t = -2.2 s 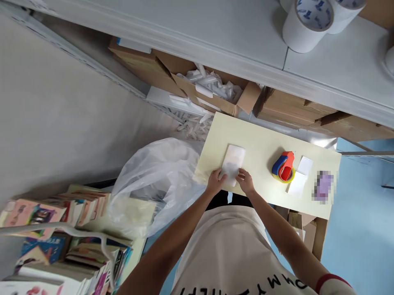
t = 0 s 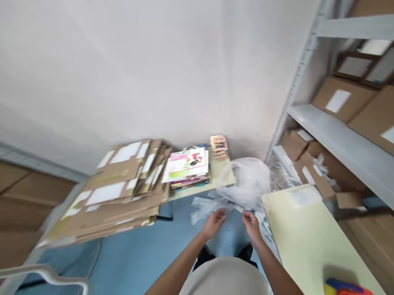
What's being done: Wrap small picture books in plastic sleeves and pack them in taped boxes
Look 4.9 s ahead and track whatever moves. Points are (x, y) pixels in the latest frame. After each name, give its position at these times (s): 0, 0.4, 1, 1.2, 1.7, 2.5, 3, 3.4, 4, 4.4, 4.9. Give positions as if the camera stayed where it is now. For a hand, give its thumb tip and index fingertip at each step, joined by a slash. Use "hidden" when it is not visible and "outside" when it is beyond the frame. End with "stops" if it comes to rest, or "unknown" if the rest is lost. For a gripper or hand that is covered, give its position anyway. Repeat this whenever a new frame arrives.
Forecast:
small cardboard box with white labels: (123, 166) (123, 166) (123, 166) (123, 166) (120, 168) (138, 187) (206, 211) (263, 227) (299, 225) (308, 227) (312, 231)
left hand: (228, 217)/(226, 212) (151, 233)/(153, 230) (85, 207)/(92, 205) (86, 194)/(96, 192) (96, 178)/(102, 185) (74, 227)/(97, 222) (165, 217)/(175, 217) (245, 210)/(243, 188) (291, 189)/(286, 191) (307, 192)/(301, 195) (328, 207)/(319, 209)
right hand: (241, 214)/(242, 213) (174, 221)/(181, 217) (117, 193)/(125, 191) (115, 181)/(122, 179) (115, 181)/(124, 177) (140, 178)/(150, 163) (235, 222)/(239, 217) (312, 279)/(311, 279) (345, 281)/(339, 279) (341, 277)/(343, 275) (316, 264)/(334, 266)

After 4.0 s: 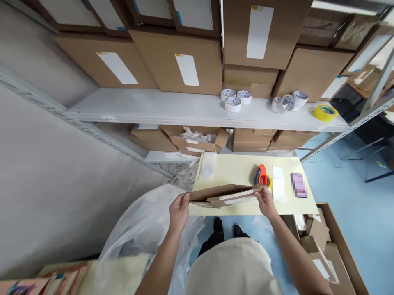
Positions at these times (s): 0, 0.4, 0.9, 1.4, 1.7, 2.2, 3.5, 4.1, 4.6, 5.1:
small cardboard box with white labels: (224, 196) (227, 188) (232, 185) (230, 187) (231, 186) (233, 184) (227, 189) (241, 190) (235, 192) (235, 192)
orange and blue tape dispenser: (262, 177) (262, 177) (262, 177) (262, 177) (262, 177) (262, 177) (261, 176) (274, 170) (254, 182) (254, 184)
left hand: (188, 194)/(191, 195) (201, 176)/(204, 179) (218, 168)/(218, 172) (213, 188)/(207, 175) (215, 188)/(205, 174) (222, 190)/(215, 174) (230, 201)/(225, 180) (240, 203)/(240, 181) (238, 188)/(236, 177) (238, 180)/(238, 182)
right hand: (256, 192)/(255, 192) (254, 192)/(254, 187) (247, 202)/(250, 188) (247, 190)/(248, 185) (246, 188)/(247, 175) (246, 192)/(248, 176) (254, 181)/(261, 171) (286, 168)/(281, 167) (255, 172)/(257, 179) (255, 176)/(257, 182)

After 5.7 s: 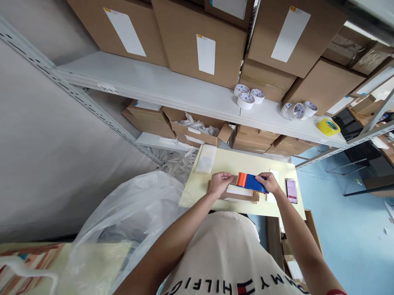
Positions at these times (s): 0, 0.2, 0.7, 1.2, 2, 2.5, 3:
small cardboard box with white labels: (234, 188) (234, 188) (235, 190) (236, 189) (229, 185) (225, 184) (225, 184)
orange and blue tape dispenser: (252, 183) (255, 184) (252, 188) (252, 188) (261, 183) (259, 183) (256, 182)
left hand: (236, 177)/(231, 176) (226, 177)/(220, 176) (217, 184)/(212, 182) (228, 190)/(217, 173) (217, 195)/(220, 175) (246, 196)/(246, 173) (244, 196)/(247, 187)
right hand: (254, 177)/(255, 182) (257, 177)/(259, 184) (254, 181)/(256, 187) (254, 181)/(256, 188) (261, 177)/(265, 184) (257, 183)/(264, 186) (249, 185)/(254, 184)

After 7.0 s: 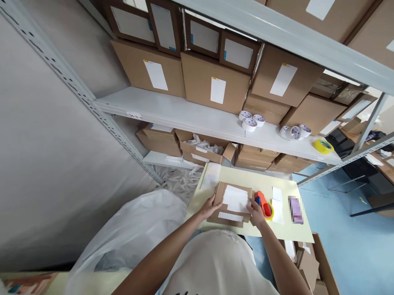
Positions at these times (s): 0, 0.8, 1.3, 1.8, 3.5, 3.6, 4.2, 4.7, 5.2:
small book in white plastic sleeve: (211, 176) (211, 176) (211, 176) (211, 176) (212, 176) (212, 176) (211, 174) (238, 195) (232, 201)
small cardboard box with white labels: (232, 204) (233, 206) (234, 208) (234, 207) (239, 201) (240, 202) (235, 198) stops
left hand: (221, 203)/(219, 195) (209, 197)/(210, 192) (220, 208)/(214, 202) (218, 230)/(216, 197) (212, 187)/(207, 180) (211, 187)/(208, 182) (200, 185)/(202, 178) (226, 197)/(232, 194) (217, 198)/(210, 184)
right hand: (247, 204)/(247, 199) (260, 204)/(265, 199) (252, 213)/(252, 213) (246, 210)/(250, 192) (225, 218)/(218, 200) (225, 218)/(218, 200) (218, 217)/(214, 195) (246, 214)/(255, 197) (250, 210)/(263, 198)

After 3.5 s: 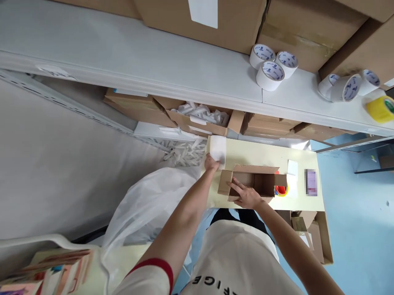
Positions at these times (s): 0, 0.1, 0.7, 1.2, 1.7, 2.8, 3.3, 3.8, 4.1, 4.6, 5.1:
small book in white plastic sleeve: (217, 152) (217, 152) (216, 163) (252, 181) (244, 187) hidden hidden hidden hidden hidden hidden
small cardboard box with white labels: (252, 184) (253, 185) (247, 181) (247, 182) (248, 183) (249, 180) (247, 181) (247, 184) (247, 185) stops
orange and blue tape dispenser: (281, 187) (281, 187) (281, 187) (281, 187) (281, 187) (281, 187) (281, 187) (281, 187) (281, 187) (278, 183) (269, 191)
left hand: (220, 162)/(213, 155) (218, 163)/(214, 157) (204, 175)/(206, 165) (237, 182)/(244, 178) (227, 185)/(217, 170) (226, 184)/(222, 175) (227, 185)/(221, 175) (227, 187)/(222, 173) (235, 192)/(240, 178) (239, 195)/(243, 180) (240, 195)/(244, 180)
right hand: (237, 201)/(227, 184) (237, 201)/(227, 183) (229, 200)/(223, 179) (259, 196)/(270, 178) (264, 193)/(279, 179) (268, 184)/(272, 168) (266, 183)/(271, 165) (264, 183)/(262, 175) (256, 194)/(260, 177) (271, 185)/(272, 182) (275, 179)/(280, 187)

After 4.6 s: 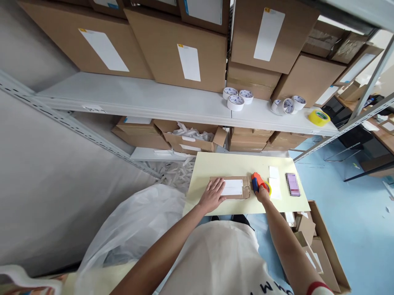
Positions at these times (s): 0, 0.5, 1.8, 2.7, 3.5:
orange and blue tape dispenser: (260, 184) (243, 181) (247, 186) (261, 180) (260, 182)
left hand: (224, 197)/(226, 183) (225, 197)/(227, 183) (208, 186)/(202, 179) (224, 199)/(224, 175) (249, 194)/(248, 183)
right hand: (255, 188)/(256, 186) (248, 172)/(255, 180) (247, 177)/(258, 185) (259, 175)/(267, 182) (258, 181)/(264, 182)

